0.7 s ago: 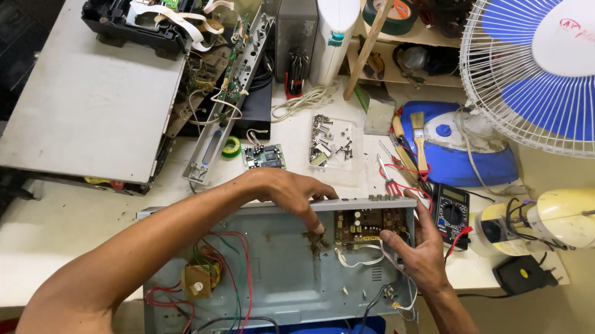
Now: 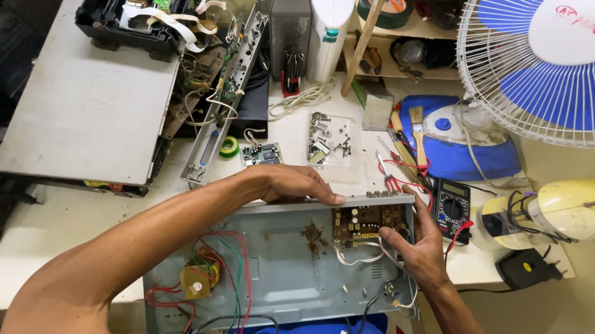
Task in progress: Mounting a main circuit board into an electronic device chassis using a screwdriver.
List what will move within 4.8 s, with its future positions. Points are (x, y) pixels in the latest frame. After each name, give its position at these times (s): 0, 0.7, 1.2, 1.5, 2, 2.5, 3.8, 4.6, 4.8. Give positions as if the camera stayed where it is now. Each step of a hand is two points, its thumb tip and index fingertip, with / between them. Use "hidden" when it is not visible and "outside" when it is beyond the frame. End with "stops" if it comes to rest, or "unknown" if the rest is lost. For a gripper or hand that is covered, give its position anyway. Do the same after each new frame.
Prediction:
left hand: (342, 204)/(337, 213) (339, 193)/(333, 209) (323, 216)/(334, 219) (322, 219)/(340, 223) (321, 220)/(338, 226) (320, 220)/(337, 226) (330, 224)/(341, 221) (329, 219)/(336, 224) (327, 220)/(337, 223)
right hand: (382, 230)/(406, 187) (380, 232)/(400, 187) (378, 231)/(396, 188) (379, 234)/(396, 190) (380, 240)/(397, 197) (380, 241)/(396, 197) (379, 217)/(378, 203) (381, 253)/(376, 223) (380, 251)/(380, 226)

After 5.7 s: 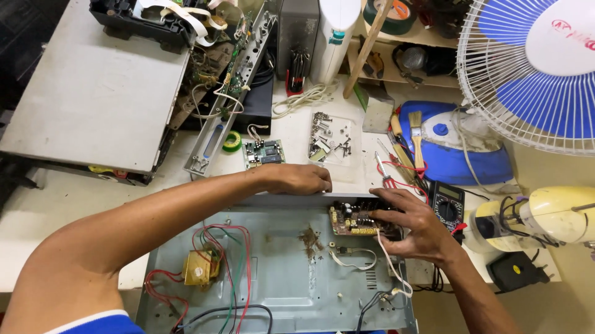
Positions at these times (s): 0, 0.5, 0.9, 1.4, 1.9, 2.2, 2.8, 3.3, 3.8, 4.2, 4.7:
left hand: (328, 188)/(330, 192) (297, 226)/(309, 227) (300, 238)/(319, 229) (304, 237)/(327, 221) (315, 225)/(327, 217) (319, 231)/(327, 223) (329, 221)/(327, 219) (328, 221)/(326, 220) (321, 222)/(323, 219) (284, 221)/(296, 208) (164, 280)/(143, 292)

